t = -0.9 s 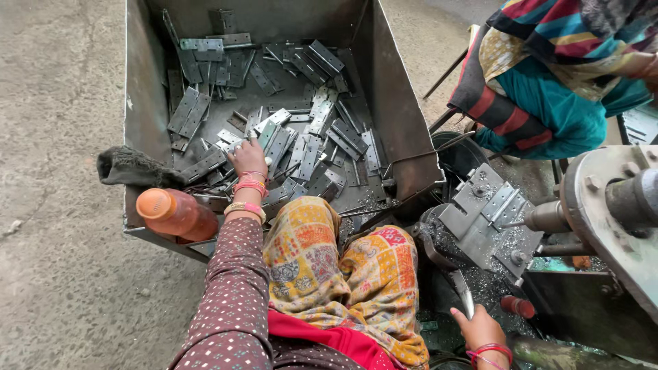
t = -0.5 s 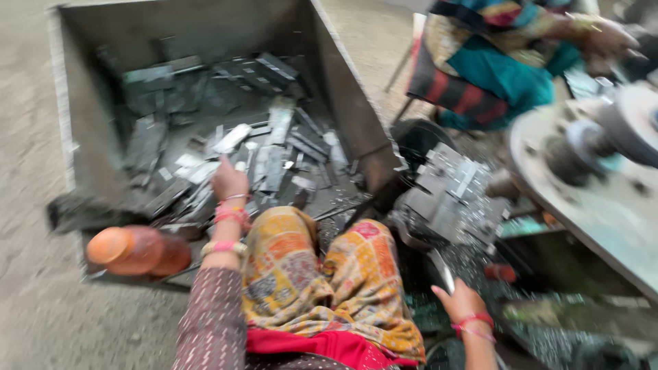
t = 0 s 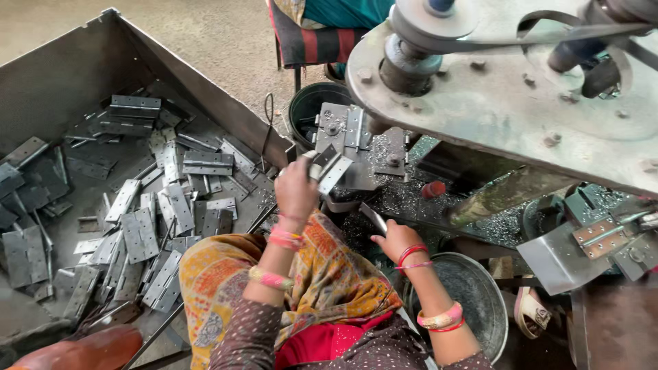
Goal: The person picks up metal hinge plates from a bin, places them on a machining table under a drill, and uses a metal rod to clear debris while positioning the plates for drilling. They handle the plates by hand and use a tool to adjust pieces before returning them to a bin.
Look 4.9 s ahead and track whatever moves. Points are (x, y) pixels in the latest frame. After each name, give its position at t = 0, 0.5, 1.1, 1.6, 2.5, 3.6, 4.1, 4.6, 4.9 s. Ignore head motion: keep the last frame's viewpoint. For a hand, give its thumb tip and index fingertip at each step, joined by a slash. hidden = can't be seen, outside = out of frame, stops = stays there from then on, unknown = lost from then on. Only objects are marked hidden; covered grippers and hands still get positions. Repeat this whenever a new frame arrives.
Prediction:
steel hinge plate: (327, 170) (354, 161) (352, 153) (351, 145) hidden (363, 155) (362, 149) (356, 148) (356, 145)
left hand: (317, 169)/(309, 160) (355, 187)/(351, 178) (355, 182)/(349, 176) (352, 183)/(350, 176) (287, 235)/(280, 232) (363, 181)/(358, 170) (362, 183)/(357, 173) (356, 176)/(350, 168) (354, 178)/(349, 169)
right hand: (373, 238)/(391, 233) (374, 237)/(391, 230) (372, 238)/(388, 229) (372, 242)/(387, 236) (402, 222)/(410, 221) (381, 231)/(396, 228) (378, 246)/(396, 236) (371, 245)/(387, 241) (371, 240)/(388, 231)

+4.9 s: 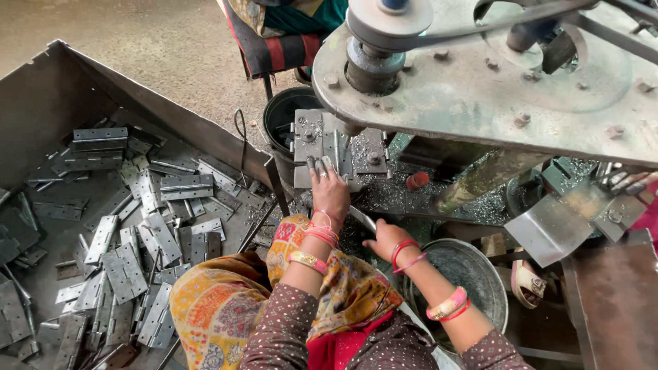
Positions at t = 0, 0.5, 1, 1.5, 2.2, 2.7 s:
steel hinge plate: (336, 146) (337, 145) (334, 143) (331, 150) (321, 150) (314, 153)
metal lever handle: (363, 219) (366, 229) (363, 225) (358, 238) (355, 235) hidden
left hand: (339, 180)/(332, 172) (338, 182)/(334, 177) (336, 172)/(332, 163) (338, 176)/(332, 172) (322, 168)/(320, 167) (315, 191)/(305, 167)
right hand: (365, 241)/(382, 229) (365, 252)/(380, 241) (363, 249)/(377, 240) (364, 253)/(377, 247) (356, 255)/(369, 246) (348, 193)/(357, 188)

